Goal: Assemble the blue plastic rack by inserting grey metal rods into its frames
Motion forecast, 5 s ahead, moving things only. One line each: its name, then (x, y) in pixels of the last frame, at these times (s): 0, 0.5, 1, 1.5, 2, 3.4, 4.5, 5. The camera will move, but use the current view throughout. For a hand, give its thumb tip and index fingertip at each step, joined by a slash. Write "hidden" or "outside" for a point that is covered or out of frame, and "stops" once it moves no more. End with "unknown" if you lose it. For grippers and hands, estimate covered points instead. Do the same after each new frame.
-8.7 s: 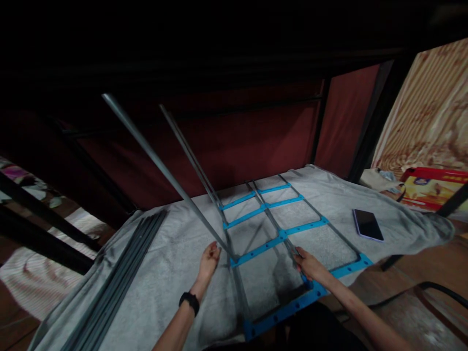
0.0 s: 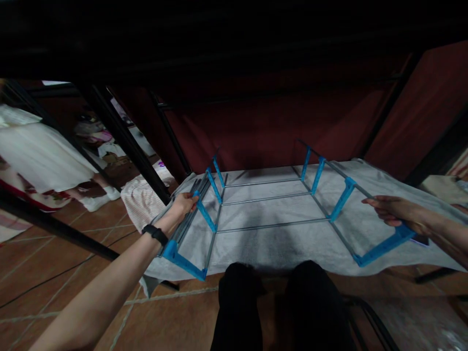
left hand: (200, 197)/(197, 201) (198, 200)/(195, 201) (203, 200)/(201, 204) (191, 199)/(199, 203) (212, 217)/(212, 222) (217, 217)/(219, 224) (220, 218)/(221, 226) (221, 217)/(221, 227)
right hand: (365, 202)/(367, 202) (368, 201)/(365, 201) (310, 222)/(305, 212) (251, 236)/(246, 230) (250, 230)/(244, 231) (251, 229)/(244, 230) (246, 230)/(245, 232) (247, 229)/(245, 233)

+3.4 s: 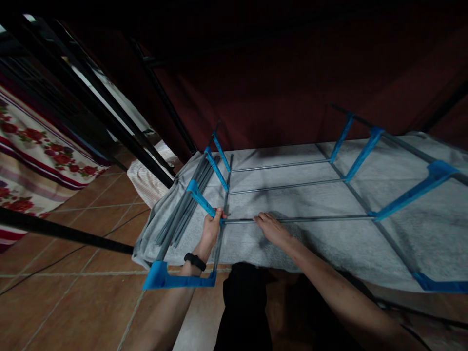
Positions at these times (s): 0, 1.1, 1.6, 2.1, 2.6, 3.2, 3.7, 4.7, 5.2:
blue side frame with three grey cross rods: (404, 193) (402, 192) (401, 191) (408, 193) (403, 192) (400, 194) (400, 193) (385, 201) (384, 200)
left hand: (221, 209)/(223, 216) (224, 210)/(226, 219) (225, 210)/(226, 220) (226, 211)/(228, 218) (227, 209)/(228, 216) (223, 208)/(224, 215) (227, 216)/(222, 209) (227, 183)/(226, 184) (227, 184)/(226, 187)
right hand: (262, 224)/(254, 223) (256, 224)/(255, 226) (257, 224)/(255, 227) (286, 227)/(280, 222) (433, 291)/(441, 284) (416, 281)/(414, 284) (393, 298)/(392, 296) (253, 191)/(250, 193) (253, 188)/(250, 191)

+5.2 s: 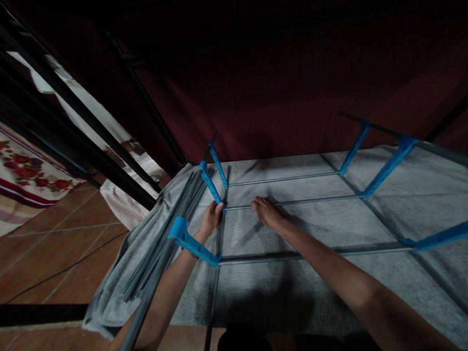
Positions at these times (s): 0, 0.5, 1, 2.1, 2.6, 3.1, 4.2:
blue and grey ladder-like side frame: (197, 244) (197, 245) (200, 246) (198, 244) (186, 240) (188, 242) (189, 249)
blue side frame with three grey cross rods: (431, 227) (428, 229) (421, 228) (443, 221) (412, 219) (406, 218) (399, 214)
left hand: (224, 204)/(223, 208) (224, 205)/(223, 209) (225, 206)/(225, 205) (252, 174)/(251, 176) (232, 178)/(230, 177) (235, 184)/(230, 181) (232, 181)/(229, 181)
right hand: (256, 208)/(252, 211) (256, 209)/(252, 212) (251, 206)/(251, 206) (278, 192)/(271, 190) (264, 184)/(259, 184) stops

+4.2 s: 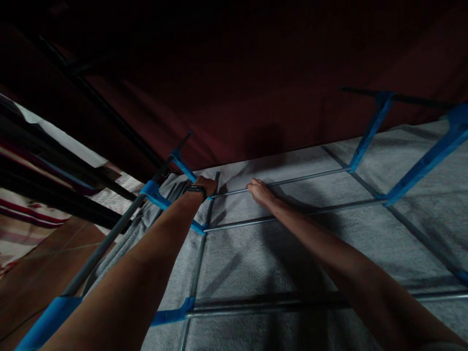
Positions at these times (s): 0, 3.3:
blue side frame with three grey cross rods: (450, 234) outside
left hand: (213, 193)/(212, 192) (195, 263)/(195, 243)
right hand: (251, 190)/(247, 193) outside

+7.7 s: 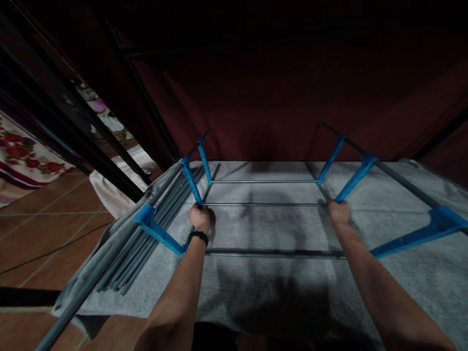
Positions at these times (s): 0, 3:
left hand: (205, 208)/(204, 206) (245, 191)/(233, 181)
right hand: (330, 202)/(334, 202) (297, 204)/(299, 196)

